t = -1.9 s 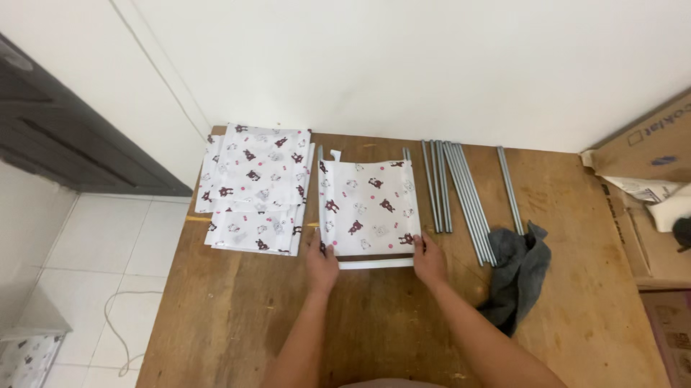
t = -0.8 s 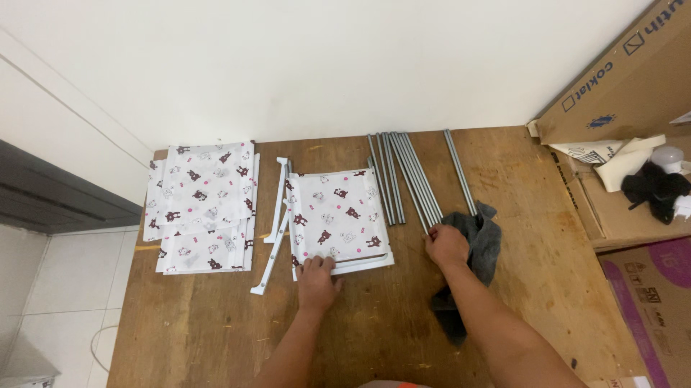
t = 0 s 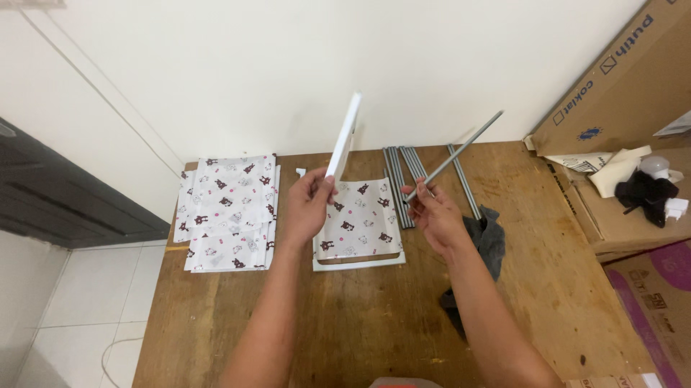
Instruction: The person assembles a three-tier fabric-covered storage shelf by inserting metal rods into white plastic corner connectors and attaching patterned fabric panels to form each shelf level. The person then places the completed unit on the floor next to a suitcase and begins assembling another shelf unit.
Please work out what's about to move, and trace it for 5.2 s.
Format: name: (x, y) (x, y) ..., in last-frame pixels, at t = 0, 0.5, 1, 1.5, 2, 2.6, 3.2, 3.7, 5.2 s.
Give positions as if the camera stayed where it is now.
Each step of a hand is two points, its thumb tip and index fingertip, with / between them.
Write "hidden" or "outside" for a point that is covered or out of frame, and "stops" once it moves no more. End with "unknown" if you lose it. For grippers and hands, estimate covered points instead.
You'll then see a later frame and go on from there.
fabric side panel with white connector bar: (342, 156) (346, 202) (344, 192) (330, 181) (334, 176) (352, 196) (357, 185) stops
long metal rod: (453, 156) (445, 166) (448, 171) (468, 180) (459, 179) (455, 192) (465, 192) (472, 194) (456, 191)
long metal rod: hidden hidden hidden hidden hidden hidden (411, 181) (444, 154) (448, 150)
left hand: (333, 175)/(336, 168) (323, 168)/(332, 174) (315, 167)/(327, 173) (312, 167)/(319, 171) (315, 169)/(322, 177) (335, 160)/(343, 171) (342, 155)/(350, 162) (330, 155)/(345, 160) (336, 151)/(345, 166)
right hand: (423, 186)/(418, 184) (365, 186)/(364, 184) (357, 194)/(358, 194) (355, 198)/(362, 200) (344, 204)/(354, 205) (417, 226)/(425, 223) (419, 225)/(427, 227) (383, 166)/(377, 167) (430, 226)/(440, 220)

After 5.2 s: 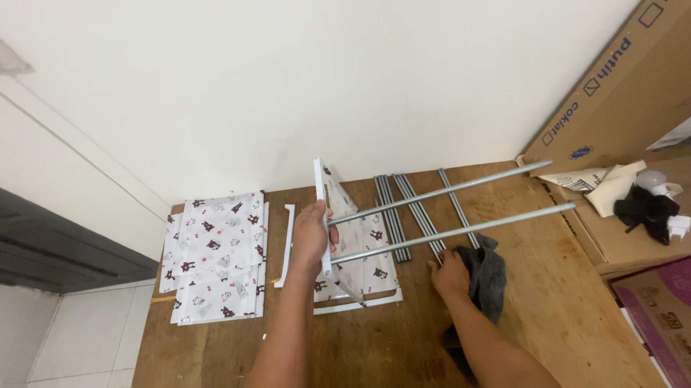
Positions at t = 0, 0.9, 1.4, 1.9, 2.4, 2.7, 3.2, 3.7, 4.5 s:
fabric side panel with white connector bar: (343, 237) (338, 242) (337, 252) (335, 250) (342, 250) (346, 247) (342, 240) (338, 240) (332, 250)
long metal rod: (452, 234) (457, 239) (456, 240) (455, 237) (464, 233) (465, 241) (453, 243) (451, 245) (445, 249)
long metal rod: (439, 193) (441, 195) (435, 202) (436, 197) (442, 198) (448, 203) (436, 209) (435, 208) (428, 213)
long metal rod: hidden (449, 184) (424, 178) (424, 174) (422, 177) (435, 171) (429, 174) (426, 172) (417, 178)
long metal rod: hidden hidden hidden hidden hidden hidden hidden (422, 211) (635, 270)
left hand: (320, 202)/(331, 217) (307, 201)/(318, 203) (300, 204)/(321, 200) (299, 201)/(319, 195) (314, 201)/(332, 197) (329, 195)/(345, 209) (329, 180)/(339, 197) (326, 181)/(338, 197) (318, 188)/(331, 204)
right hand: (431, 262)/(440, 254) (412, 238)/(404, 235) (350, 195)/(348, 190) (340, 194)/(339, 191) (344, 198)/(341, 195) (356, 195)/(353, 193) (417, 241)/(429, 229) (428, 249)/(440, 246) (606, 258)/(621, 263)

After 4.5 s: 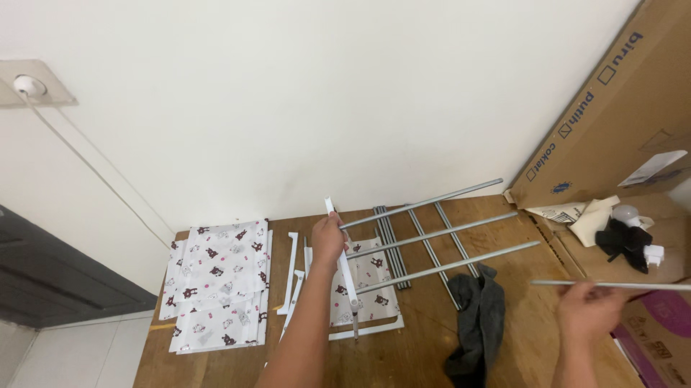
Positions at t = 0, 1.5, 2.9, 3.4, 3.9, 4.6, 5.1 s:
fabric side panel with white connector bar: (344, 269) (339, 269) (342, 273) (339, 268) (340, 273) (280, 287) (292, 263)
long metal rod: (448, 267) (443, 261) (441, 265) (445, 271) (434, 252) (389, 258) (383, 300)
long metal rod: (432, 235) (426, 230) (423, 239) (429, 239) (414, 224) (364, 229) (373, 270)
long metal rod: (421, 204) (413, 203) (409, 214) (418, 211) (401, 195) (344, 200) (369, 243)
long metal rod: (615, 286) (416, 175) (400, 191) (409, 195) (388, 168) (324, 171) (367, 216)
left hand: (332, 212)/(344, 227) (325, 209)/(319, 199) (325, 209)/(317, 203) (323, 210)/(322, 202) (312, 217)/(306, 208) (244, 251)/(244, 238) (304, 220)/(292, 211)
right hand: (590, 275)/(604, 280) (359, 185)/(371, 191) (346, 185)/(352, 188) (335, 201)/(333, 200) (306, 203)/(304, 194) (389, 313)/(382, 318) (416, 308)/(390, 327)

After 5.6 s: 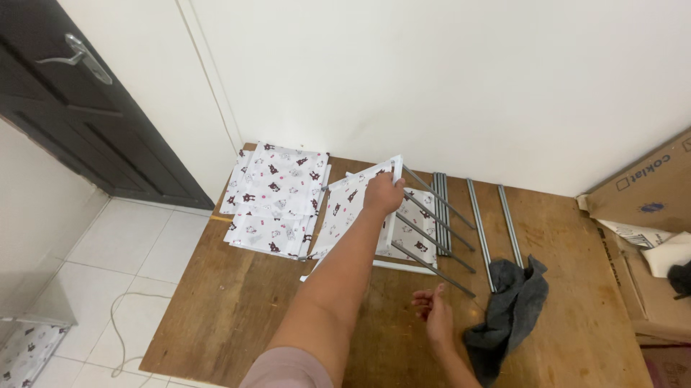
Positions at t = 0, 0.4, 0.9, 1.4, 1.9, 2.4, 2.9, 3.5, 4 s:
fabric side panel with white connector bar: (354, 213) (360, 209) (360, 209) (360, 209) (360, 209) (360, 209) (348, 213) (335, 195) (327, 189)
long metal rod: (433, 269) (429, 265) (429, 265) (429, 265) (429, 265) (429, 265) (426, 272) (435, 234) (428, 231)
long metal rod: (435, 242) (430, 239) (430, 239) (430, 239) (430, 239) (430, 239) (425, 243) (425, 209) (418, 202)
long metal rod: (438, 221) (432, 216) (432, 216) (432, 216) (432, 216) (432, 216) (425, 218) (418, 188) (411, 176)
long metal rod: (438, 196) (433, 195) (433, 195) (433, 195) (433, 195) (433, 195) (426, 196) (413, 167) (407, 151)
patterned fabric shelf sheet: (284, 186) (284, 186) (271, 175) (264, 173) (284, 169) (564, 176) (540, 257) (549, 271) (542, 270)
left hand: (402, 179)/(395, 184) (356, 163)/(355, 167) (239, 220)/(227, 214) (225, 217)/(212, 217) (237, 212)/(235, 220) (367, 186)/(361, 181) (413, 268)/(412, 269) (436, 230)/(433, 227) (426, 231)/(424, 227)
right hand: (443, 287)/(416, 297) (336, 279)/(332, 287) (264, 230)/(293, 216) (267, 209)/(280, 204) (290, 162)/(273, 160) (520, 205)/(507, 196) (480, 267)/(483, 261) (533, 260)/(530, 259) (527, 258)/(524, 256)

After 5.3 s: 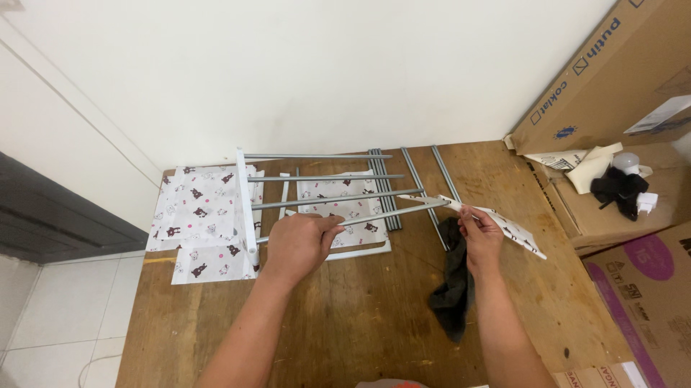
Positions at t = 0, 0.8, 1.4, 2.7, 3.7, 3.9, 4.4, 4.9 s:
fabric side panel with white connector bar: (246, 216) (260, 195) (242, 205) (217, 217) (233, 200) (239, 201) (240, 202) (247, 201)
long metal rod: (353, 222) (339, 249) (329, 243) (321, 232) (336, 211) (342, 215) (344, 215) (345, 220)
long metal rod: (338, 198) (344, 218) (326, 215) (309, 206) (325, 186) (330, 191) (332, 191) (336, 195)
long metal rod: (326, 178) (342, 189) (322, 188) (300, 182) (313, 165) (319, 169) (320, 169) (326, 173)
long metal rod: (317, 156) (345, 161) (321, 163) (293, 157) (307, 143) (313, 147) (316, 146) (321, 151)
patterned fabric shelf sheet: (484, 221) (449, 237) (453, 226) (473, 238) (478, 232) (465, 208) (458, 205) (467, 214)
left hand: (341, 225)/(340, 222) (335, 250)/(336, 246) (320, 245)/(321, 239) (305, 238)/(305, 233) (322, 213)/(320, 208) (324, 218)/(325, 213) (326, 218)/(327, 212) (331, 221)/(332, 216)
right hand: (465, 211)/(463, 208) (435, 215)/(439, 221) (400, 216)/(401, 213) (411, 238)/(418, 226) (423, 216)/(428, 213) (446, 209)/(449, 203) (448, 212)/(448, 205) (452, 212)/(449, 205)

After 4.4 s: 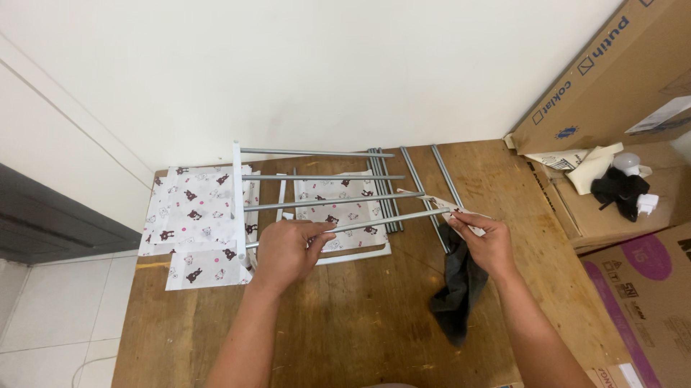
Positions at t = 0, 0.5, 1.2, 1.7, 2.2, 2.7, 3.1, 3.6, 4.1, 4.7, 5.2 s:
fabric side panel with white connector bar: (240, 212) (247, 211) (253, 213) (252, 218) (262, 218) (275, 225) (274, 223) (265, 224) (268, 224) (255, 228) (237, 239)
long metal rod: (349, 227) (350, 232) (355, 239) (350, 242) (353, 248) (358, 275) (357, 280) (355, 271) (358, 274) (353, 278) (340, 276)
long metal rod: (336, 202) (339, 206) (347, 212) (346, 215) (347, 220) (355, 239) (353, 242) (352, 235) (352, 239) (345, 241) (329, 240)
long metal rod: (323, 178) (329, 182) (338, 187) (337, 189) (346, 193) (364, 211) (361, 215) (356, 204) (355, 210) (344, 208) (328, 209)
long metal rod: (317, 153) (323, 158) (334, 161) (334, 164) (343, 167) (370, 181) (365, 185) (355, 172) (355, 179) (347, 178) (329, 178)
patterned fabric shelf sheet: (464, 216) (474, 225) (479, 227) (483, 227) (480, 231) (463, 258) (459, 270) (470, 261) (467, 245) (462, 232) (460, 221)
left hand: (332, 234)/(332, 228) (337, 236)/(337, 231) (343, 243)/(343, 237) (341, 246)/(343, 241) (350, 250)/(352, 245) (354, 279)/(358, 273) (353, 285)/(354, 279) (350, 276)/(351, 270) (352, 279)/(353, 271) (344, 282)/(346, 275) (331, 281)/(333, 274)
right hand: (454, 222)/(453, 215) (459, 223)/(456, 216) (453, 236)/(449, 214) (462, 243)/(435, 223) (420, 250)/(410, 234) (443, 210)/(439, 213) (411, 225)/(411, 247) (447, 229)/(456, 242) (471, 219)/(471, 222) (434, 189)/(427, 181) (421, 172)/(418, 174)

